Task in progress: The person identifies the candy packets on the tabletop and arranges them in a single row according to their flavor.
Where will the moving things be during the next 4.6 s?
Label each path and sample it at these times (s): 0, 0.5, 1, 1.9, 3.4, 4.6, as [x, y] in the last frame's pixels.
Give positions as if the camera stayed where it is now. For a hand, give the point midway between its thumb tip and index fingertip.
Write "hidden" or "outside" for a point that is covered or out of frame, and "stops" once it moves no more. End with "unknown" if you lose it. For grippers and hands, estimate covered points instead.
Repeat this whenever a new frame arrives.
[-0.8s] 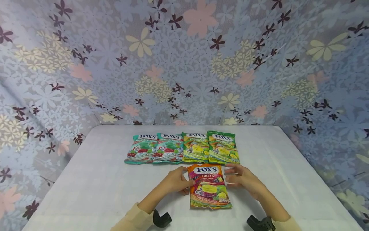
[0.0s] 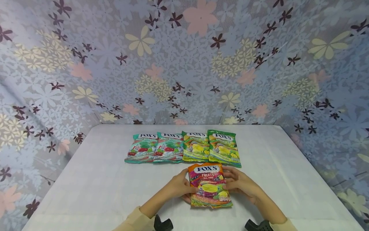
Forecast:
orange Fox's Fruits candy packet: [209, 185] [210, 182] [213, 179] [223, 174] [244, 152] [251, 150]
left hand: [198, 178] [199, 174] [202, 171] [212, 163] [233, 153] [248, 153]
right hand: [226, 174] [228, 171] [231, 169] [241, 166] [261, 148] [267, 148]

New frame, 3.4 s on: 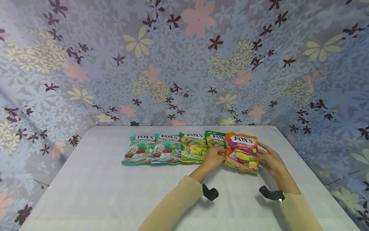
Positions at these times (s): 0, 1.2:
left hand: [230, 153] [245, 154]

